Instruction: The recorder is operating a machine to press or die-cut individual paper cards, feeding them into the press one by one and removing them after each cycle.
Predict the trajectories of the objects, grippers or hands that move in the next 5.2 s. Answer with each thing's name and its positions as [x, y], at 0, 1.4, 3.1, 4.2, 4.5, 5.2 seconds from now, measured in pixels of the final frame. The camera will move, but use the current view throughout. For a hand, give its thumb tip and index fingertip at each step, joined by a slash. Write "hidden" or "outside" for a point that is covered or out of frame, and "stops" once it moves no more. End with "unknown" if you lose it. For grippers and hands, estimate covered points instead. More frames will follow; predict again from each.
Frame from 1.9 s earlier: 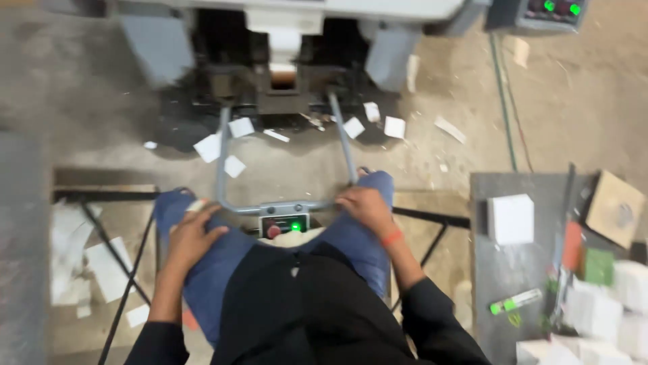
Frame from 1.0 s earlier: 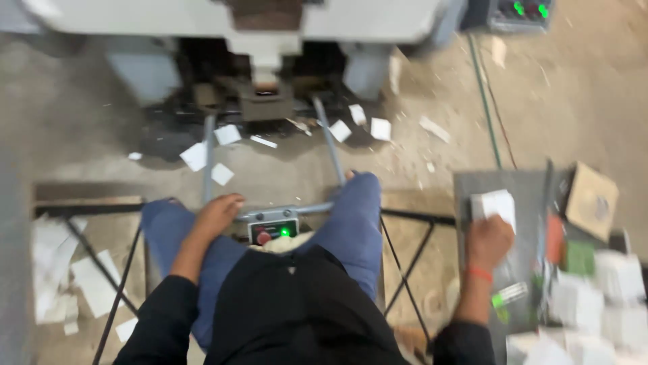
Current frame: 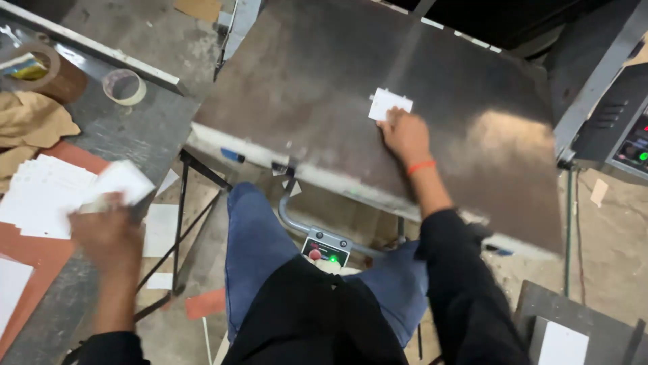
white paper card: [390, 107] hidden hidden hidden [120, 208] hidden
white paper card: [563, 346] [593, 336] hidden hidden [443, 107] [68, 201]
white paper card: hidden hidden outside outside [540, 190] [413, 95]
left hand: [123, 211]/[128, 198] [320, 209]/[322, 208] unknown
right hand: [382, 118]/[390, 111] [571, 330]/[576, 335] [518, 260]/[521, 250] outside [531, 220]/[537, 200] [395, 106]/[406, 105]

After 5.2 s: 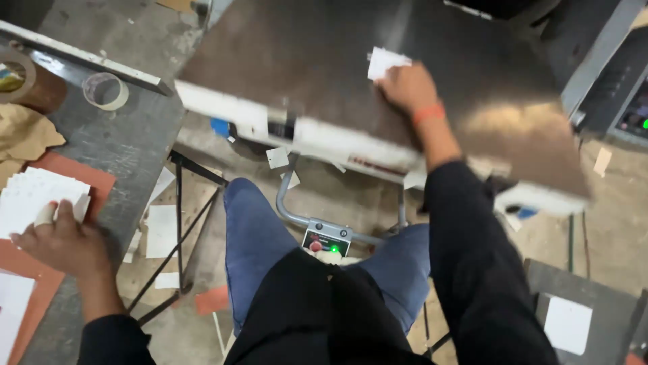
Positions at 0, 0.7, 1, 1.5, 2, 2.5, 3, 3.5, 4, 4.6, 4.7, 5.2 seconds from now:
white paper card: [57, 204] hidden hidden hidden [71, 211] hidden hidden hidden hidden hidden hidden hidden
white paper card: [389, 66] hidden hidden hidden [389, 107] [81, 187] [74, 229] [74, 229] [74, 229] [74, 229] [74, 229] hidden
white paper card: [567, 324] [567, 324] [579, 301] [576, 317] [437, 125] [388, 84] hidden hidden hidden [392, 120] [373, 154] [40, 234]
white paper card: hidden hidden hidden hidden [593, 330] [593, 330] [593, 330] [609, 341] [600, 350] [427, 141] [398, 130] [382, 45]
left hand: [75, 228]/[77, 216] [310, 193]/[309, 182] [312, 200]/[311, 192] [318, 200]/[322, 197] [393, 151]/[393, 120] [101, 210]/[95, 201] [196, 206]/[191, 193] [320, 224]/[320, 216] [324, 215]/[330, 210] [397, 171]/[398, 133] [370, 203]/[375, 166] [63, 258]/[61, 246]
right hand: [375, 80]/[386, 77] [536, 259]/[536, 257] [561, 294]/[580, 309] [576, 331]/[576, 324] [440, 155]/[440, 138] [379, 96]/[387, 88] [373, 200]/[372, 196] [558, 326]/[584, 338] [574, 349]/[570, 358] [430, 168]/[429, 145] [397, 151]/[393, 131] [379, 55]/[386, 42]

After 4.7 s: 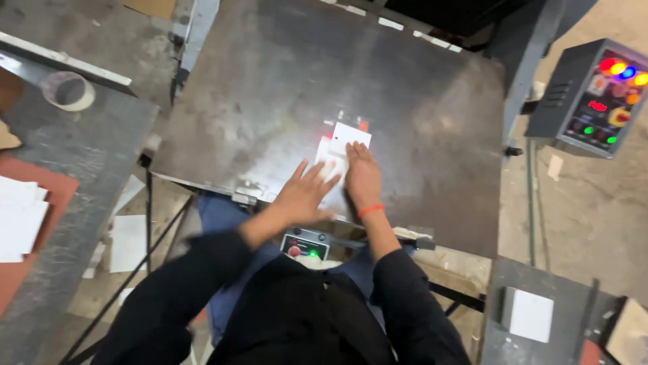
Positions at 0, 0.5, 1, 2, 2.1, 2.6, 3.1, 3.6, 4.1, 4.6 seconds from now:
white paper card: [330, 162] outside hidden hidden hidden [4, 256] hidden hidden hidden hidden
white paper card: [351, 140] [336, 65] hidden hidden [391, 49] [309, 184] outside outside outside outside
white paper card: [531, 315] [531, 315] [531, 315] [547, 337] [594, 323] [338, 137] [358, 61] hidden hidden hidden
white paper card: hidden hidden hidden hidden [563, 349] [563, 349] [563, 349] [563, 349] [608, 344] [601, 343]
left hand: [329, 210]/[334, 175] outside [245, 219]/[246, 205] [306, 225]/[313, 221] [333, 219]/[339, 215] [300, 227]/[311, 194] outside [271, 235]/[274, 224] [275, 219]/[277, 216] [312, 235]/[307, 231]
right hand: [355, 162]/[351, 144] [335, 75]/[342, 64] [378, 262]/[378, 257] [558, 348]/[557, 335] [573, 325]/[570, 316] [342, 157]/[336, 140] [346, 76]/[358, 59] [435, 277]/[437, 275] [517, 335]/[534, 348] [554, 353]/[551, 340]

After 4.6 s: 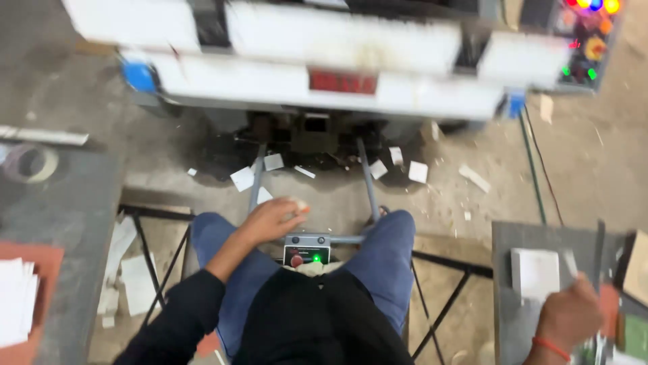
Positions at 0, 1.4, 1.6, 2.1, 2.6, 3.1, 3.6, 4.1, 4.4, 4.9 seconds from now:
white paper card: [570, 265] hidden hidden hidden hidden [305, 165] hidden hidden hidden hidden
white paper card: [539, 275] [539, 275] [539, 275] [572, 255] [560, 249] [334, 119] [339, 39] hidden hidden hidden
white paper card: hidden hidden hidden hidden hidden [561, 269] [561, 269] [561, 269] [554, 252] [560, 253]
left hand: [303, 218]/[299, 215] [211, 236]/[214, 221] [296, 216]/[298, 206] [300, 207]/[300, 202] [333, 203]/[339, 194] [312, 213]/[314, 174] [62, 277]/[62, 274] [289, 215]/[289, 205] [283, 222]/[283, 216] [335, 230]/[350, 211]
right hand: [566, 288]/[561, 277] [359, 226]/[358, 221] [500, 236]/[502, 234] [558, 262]/[575, 278] [572, 258]/[573, 259] [344, 141]/[333, 124] [294, 61]/[302, 39] [526, 254]/[526, 254] [529, 258]/[548, 269] [547, 264]/[551, 264]

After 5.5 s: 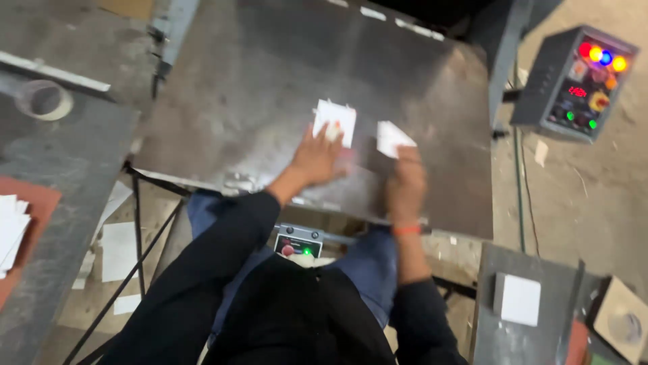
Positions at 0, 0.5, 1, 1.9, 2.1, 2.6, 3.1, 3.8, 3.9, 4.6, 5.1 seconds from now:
white paper card: [395, 141] [334, 91] hidden hidden hidden [339, 134] [339, 134] [318, 188] [261, 189] outside outside
white paper card: [520, 300] [520, 300] [520, 300] [520, 300] [520, 300] [520, 300] [520, 300] [534, 289] [528, 291] [313, 132] [321, 128]
left hand: [348, 173]/[343, 133] [133, 227]/[122, 230] unknown
right hand: [402, 175]/[397, 153] [326, 107]/[337, 104] outside/[582, 356] [495, 281]/[513, 290] [501, 274]/[505, 282] [538, 309]/[566, 315] outside [528, 307]/[526, 305] [537, 300]/[537, 289] [325, 154]/[317, 138] [320, 149]/[323, 133]

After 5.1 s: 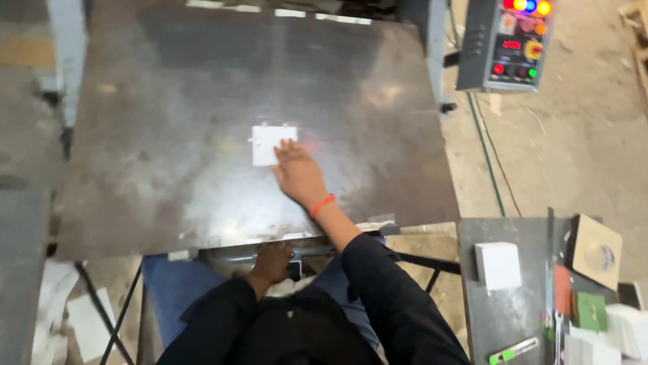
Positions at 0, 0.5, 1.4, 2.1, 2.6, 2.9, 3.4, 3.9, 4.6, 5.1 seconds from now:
white paper card: [273, 145] [279, 152] hidden hidden [209, 91] [260, 168] outside outside outside hidden
white paper card: [500, 266] [500, 266] [492, 277] [495, 263] [390, 205] [308, 159] [271, 108] hidden hidden hidden
white paper card: hidden hidden hidden hidden [477, 307] [477, 307] [477, 307] [477, 307] [489, 290] [569, 260]
left hand: [289, 273]/[291, 250] [281, 272]/[282, 257] [222, 248]/[223, 244] [332, 330]/[351, 299] [329, 205]/[333, 186] [291, 222]/[276, 175] outside [133, 298]/[128, 287] [242, 270]/[242, 262] [280, 247]/[288, 236]
right hand: [279, 164]/[278, 146] [272, 143]/[279, 138] [478, 279]/[498, 289] [484, 280]/[489, 287] unknown

